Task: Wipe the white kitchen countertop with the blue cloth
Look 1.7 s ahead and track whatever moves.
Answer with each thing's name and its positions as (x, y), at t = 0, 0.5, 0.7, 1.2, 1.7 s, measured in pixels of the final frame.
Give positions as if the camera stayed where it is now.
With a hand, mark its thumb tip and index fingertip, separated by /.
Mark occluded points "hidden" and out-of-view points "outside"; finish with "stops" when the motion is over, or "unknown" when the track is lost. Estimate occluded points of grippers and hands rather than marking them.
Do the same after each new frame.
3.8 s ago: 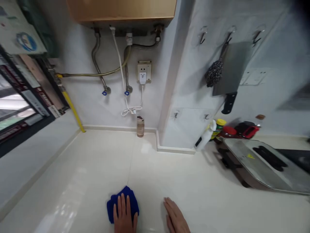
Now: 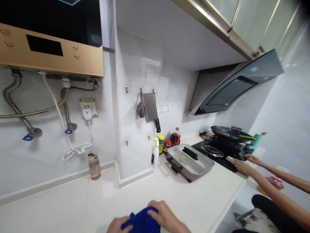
blue cloth: (143, 222) (143, 223) (143, 229) (137, 226) (130, 229)
left hand: (132, 221)/(135, 219) outside/(138, 222) outside outside/(141, 232) outside/(118, 228)
right hand: (149, 211)/(147, 213) outside/(157, 230) outside (158, 227)/(150, 216) outside/(128, 226)

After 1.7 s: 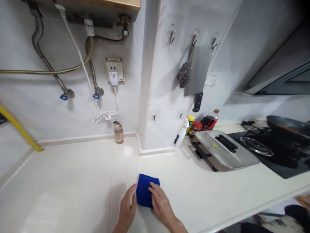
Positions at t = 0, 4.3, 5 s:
blue cloth: (147, 190) (209, 196) (142, 175)
right hand: (152, 199)/(146, 188) (201, 188)/(206, 182) (136, 177)/(138, 167)

